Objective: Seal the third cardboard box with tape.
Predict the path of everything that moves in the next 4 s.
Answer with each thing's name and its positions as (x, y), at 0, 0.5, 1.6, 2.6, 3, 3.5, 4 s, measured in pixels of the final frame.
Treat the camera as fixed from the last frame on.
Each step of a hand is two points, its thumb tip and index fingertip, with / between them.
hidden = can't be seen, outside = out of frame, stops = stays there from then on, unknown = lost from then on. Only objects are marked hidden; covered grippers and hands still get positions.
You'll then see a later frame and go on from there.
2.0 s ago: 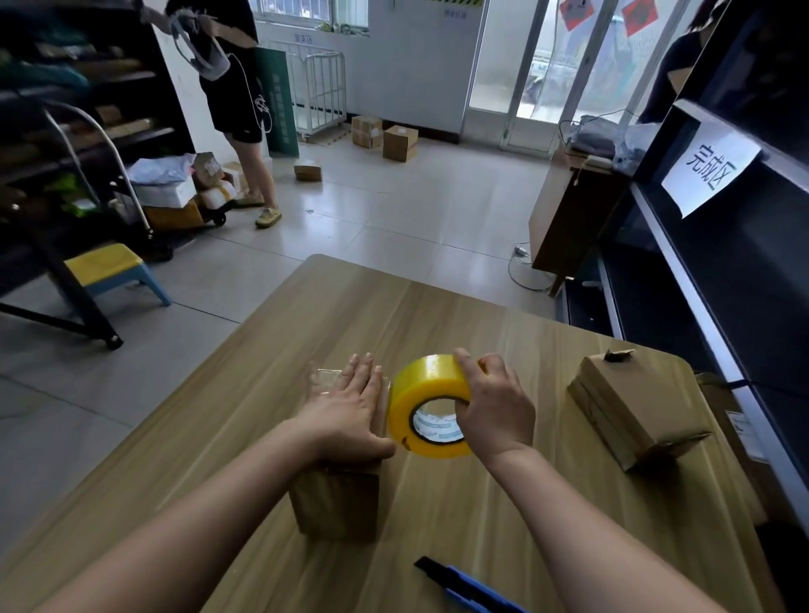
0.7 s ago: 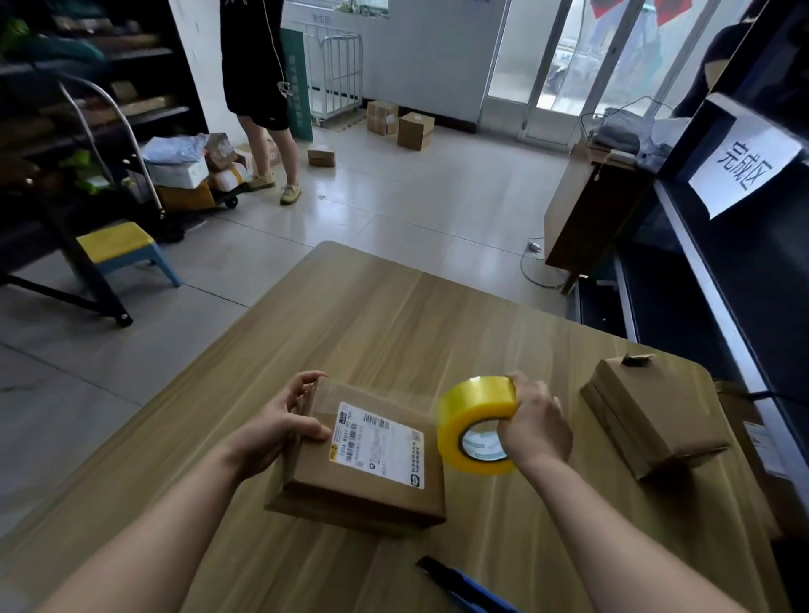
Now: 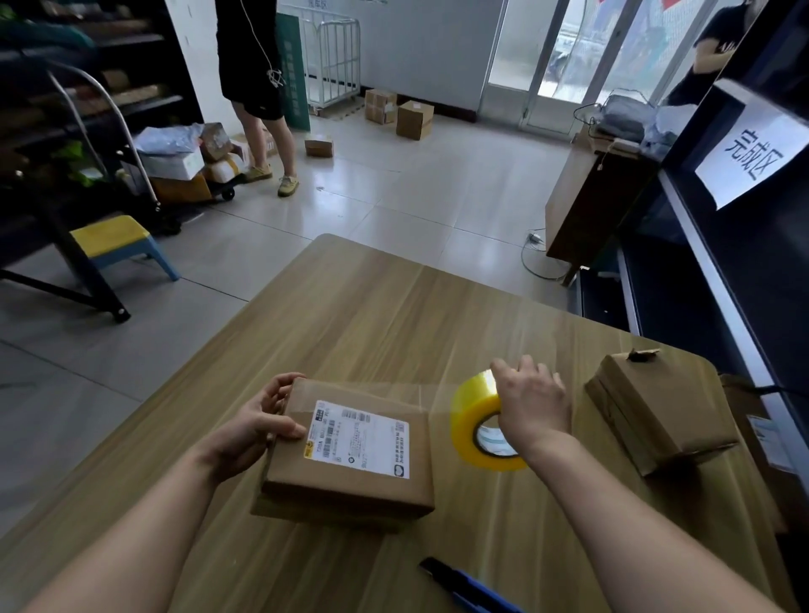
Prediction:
cardboard box with white shipping label: (348, 452) (351, 451) (345, 453) (337, 439) (355, 442) (416, 462) (430, 460)
yellow roll of packing tape: (490, 422) (484, 442) (462, 447) (461, 447) (475, 433) (502, 367) (513, 355)
left hand: (302, 441)/(316, 384) (295, 447)/(312, 387) (290, 457)/(307, 394) (411, 502)/(434, 392) (429, 491)/(449, 380) (451, 457)/(443, 339) (457, 465)/(440, 351)
right hand: (518, 388)/(498, 365) (510, 409)/(490, 386) (482, 416)/(470, 393) (477, 422)/(471, 393) (493, 417)/(485, 382) (513, 372)/(526, 360) (543, 341)/(540, 302)

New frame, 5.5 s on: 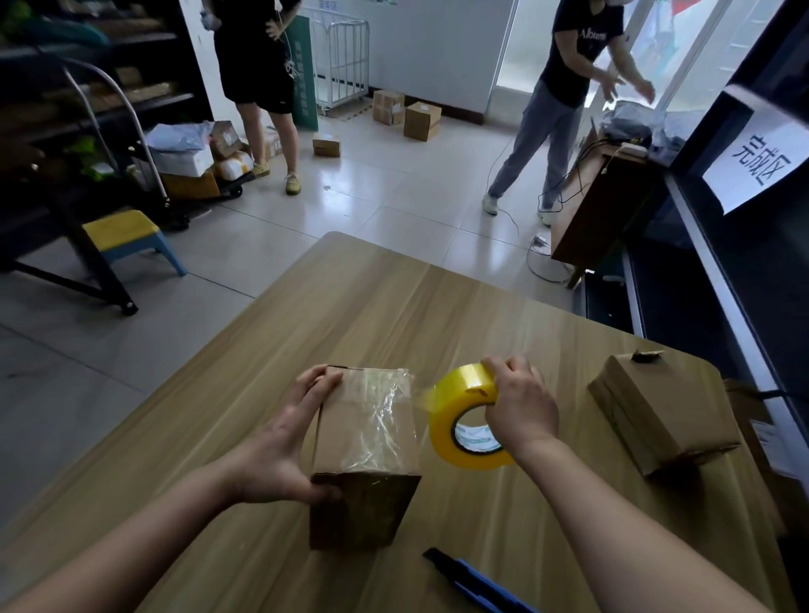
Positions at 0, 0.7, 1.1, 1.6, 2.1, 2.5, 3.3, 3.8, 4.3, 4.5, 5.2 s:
cardboard box with white shipping label: (365, 458) (325, 462) (307, 432) (290, 427) (286, 430) (290, 421) (280, 411) stops
yellow roll of packing tape: (473, 418) (417, 443) (407, 458) (355, 492) (359, 526) (340, 507) (336, 511) (329, 511) (325, 519) stops
blue utility knife: (479, 585) (479, 585) (479, 585) (479, 585) (479, 585) (479, 585) (479, 585) (479, 585) (489, 603) (437, 507) (399, 448)
left hand: (346, 495)/(342, 368) (392, 449)/(365, 371) (335, 410)/(359, 358) (290, 419)/(333, 372) (285, 422)/(329, 375) (283, 418)/(321, 370) (341, 450)/(320, 443) (341, 460)/(322, 435) (339, 466)/(322, 438) stops
right hand: (504, 396)/(483, 358) (431, 431)/(436, 387) (403, 454)/(430, 408) (339, 485)/(345, 416) (329, 502)/(338, 443) (323, 527)/(342, 435) (310, 508)/(343, 430) (419, 553)/(442, 517) (452, 566)/(456, 550) (412, 482)/(420, 474) (344, 428)/(337, 421)

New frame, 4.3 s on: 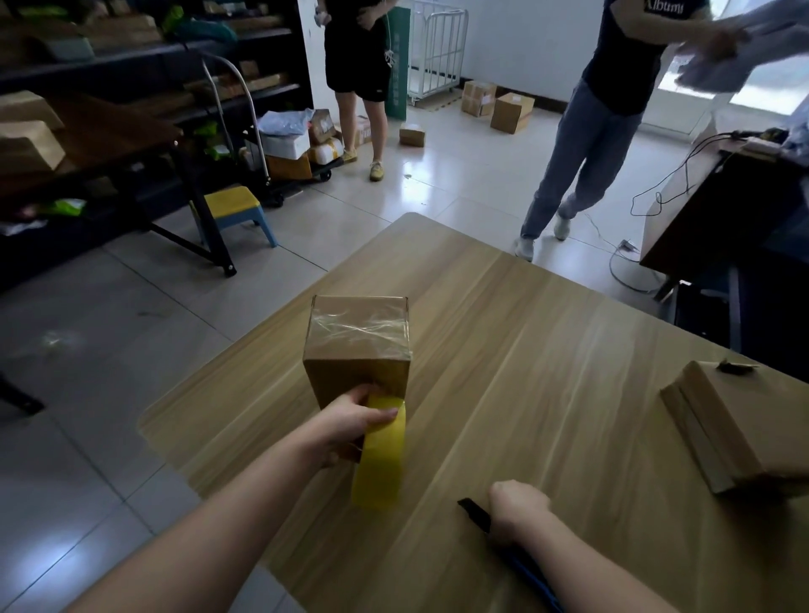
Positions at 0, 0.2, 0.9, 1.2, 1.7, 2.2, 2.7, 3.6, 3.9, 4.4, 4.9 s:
yellow roll of packing tape: (379, 452) (378, 449) (379, 448) (382, 452) (376, 458) (365, 484) (367, 472) (370, 496) (370, 491) (374, 475) (370, 470)
blue utility knife: (521, 562) (482, 462) (456, 392) (448, 385) (452, 363) (452, 362) (442, 372) (428, 503) (461, 521) stops
left hand: (397, 409)/(384, 386) (394, 408)/(383, 384) (392, 407)/(380, 385) (394, 402)/(382, 385) (394, 402)/(375, 384) (392, 432)/(387, 417) (391, 431)/(387, 411) (399, 455)/(395, 429) (400, 447)/(394, 422) (401, 436)/(396, 413) (407, 449)/(402, 392)
right hand: (489, 526)/(495, 514) (460, 441)/(469, 436) (406, 375)/(400, 369) (416, 370)/(405, 367) (416, 358)/(410, 363) (418, 356)/(410, 356) (392, 369)/(407, 364) (434, 491)/(433, 483) (395, 410)/(395, 426) (401, 411)/(397, 410) (399, 409)/(398, 419)

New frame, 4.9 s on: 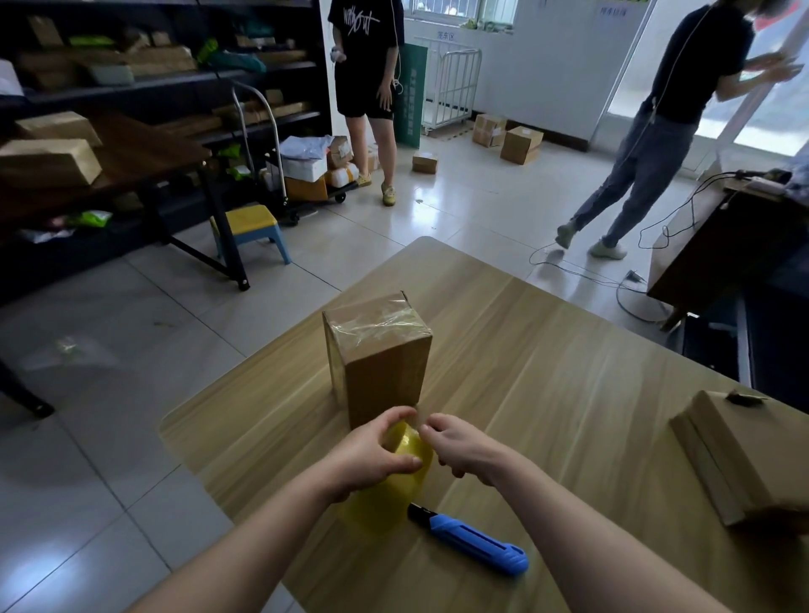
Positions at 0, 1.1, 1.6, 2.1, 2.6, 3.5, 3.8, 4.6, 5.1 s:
cardboard box with white shipping label: (377, 355) (377, 355) (376, 341) (409, 357) (458, 417) (467, 422) (462, 420) (457, 416) (454, 413)
yellow roll of packing tape: (386, 483) (368, 519) (372, 524) stops
left hand: (425, 462)/(419, 406) (430, 557)/(415, 535) (412, 393)/(416, 342) (409, 341)/(373, 305) (423, 389)/(403, 394) (455, 406)/(456, 376) (456, 367)/(460, 352) (510, 386)/(505, 368) (529, 402)/(523, 376)
right hand: (416, 423)/(413, 433) (427, 405)/(426, 403) (429, 377)/(434, 338) (452, 357)/(447, 334) (487, 394)/(485, 377) (484, 400)/(484, 378) (502, 385)/(499, 373) (521, 393)/(513, 391) (560, 375)/(531, 391)

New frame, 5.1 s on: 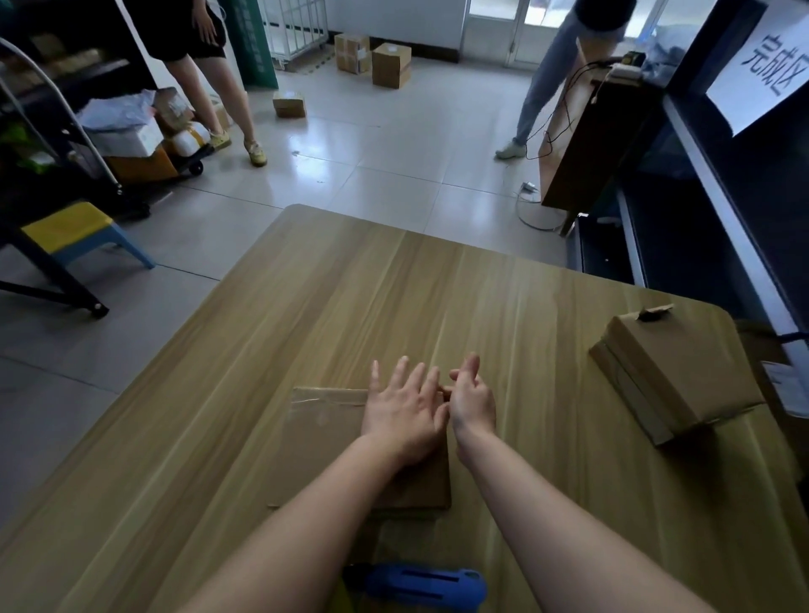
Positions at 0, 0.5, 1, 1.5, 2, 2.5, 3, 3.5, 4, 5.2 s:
cardboard box with white shipping label: (359, 451) (346, 448) (381, 416) (381, 408) (334, 427) (338, 445) (345, 451) (348, 454) (344, 456) (344, 465)
left hand: (447, 397)/(435, 362) (447, 427)/(414, 398) (426, 364)/(405, 349) (330, 372)/(346, 338) (263, 350)/(285, 379) (336, 392)/(307, 350) (386, 414)/(391, 369) (364, 387)/(357, 344) (255, 387)/(299, 433) (251, 412)/(269, 423)
right hand: (474, 353)/(448, 373) (479, 368)/(443, 399) (446, 344)/(429, 367) (406, 355)/(403, 351) (364, 410)/(393, 371) (366, 412)/(399, 370) (395, 415)/(385, 393) (401, 393)/(394, 393) (394, 375)/(377, 403) (392, 383)/(377, 406)

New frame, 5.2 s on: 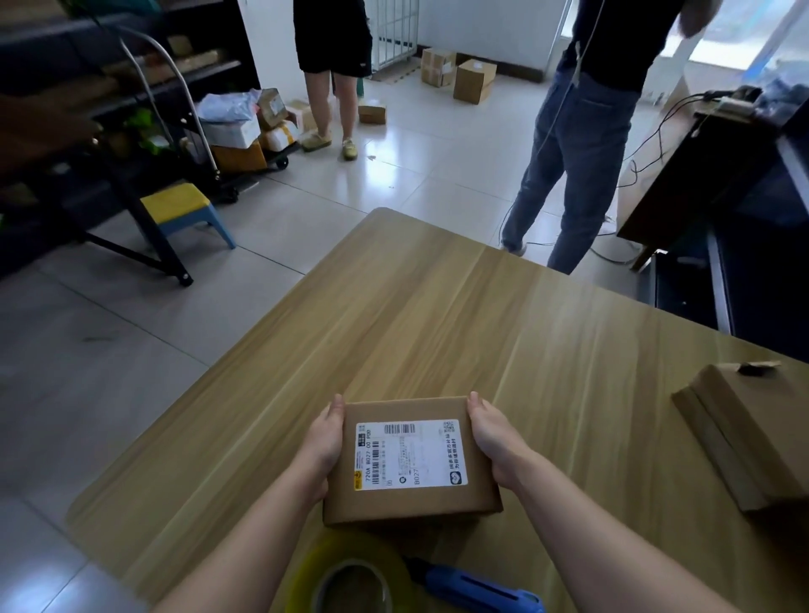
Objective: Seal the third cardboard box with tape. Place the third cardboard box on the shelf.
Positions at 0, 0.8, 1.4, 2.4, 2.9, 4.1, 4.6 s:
cardboard box with white shipping label: (410, 461) (411, 460) (416, 456) (483, 404) (601, 406) hidden hidden
left hand: (339, 395)/(348, 408) (356, 399)/(349, 376) (333, 403)/(339, 395) (429, 397)/(426, 380) (542, 377)/(536, 359) unknown
right hand: (470, 392)/(451, 411) (460, 391)/(452, 383) (465, 384)/(472, 395) (525, 415)/(532, 417) (678, 424)/(682, 410) unknown

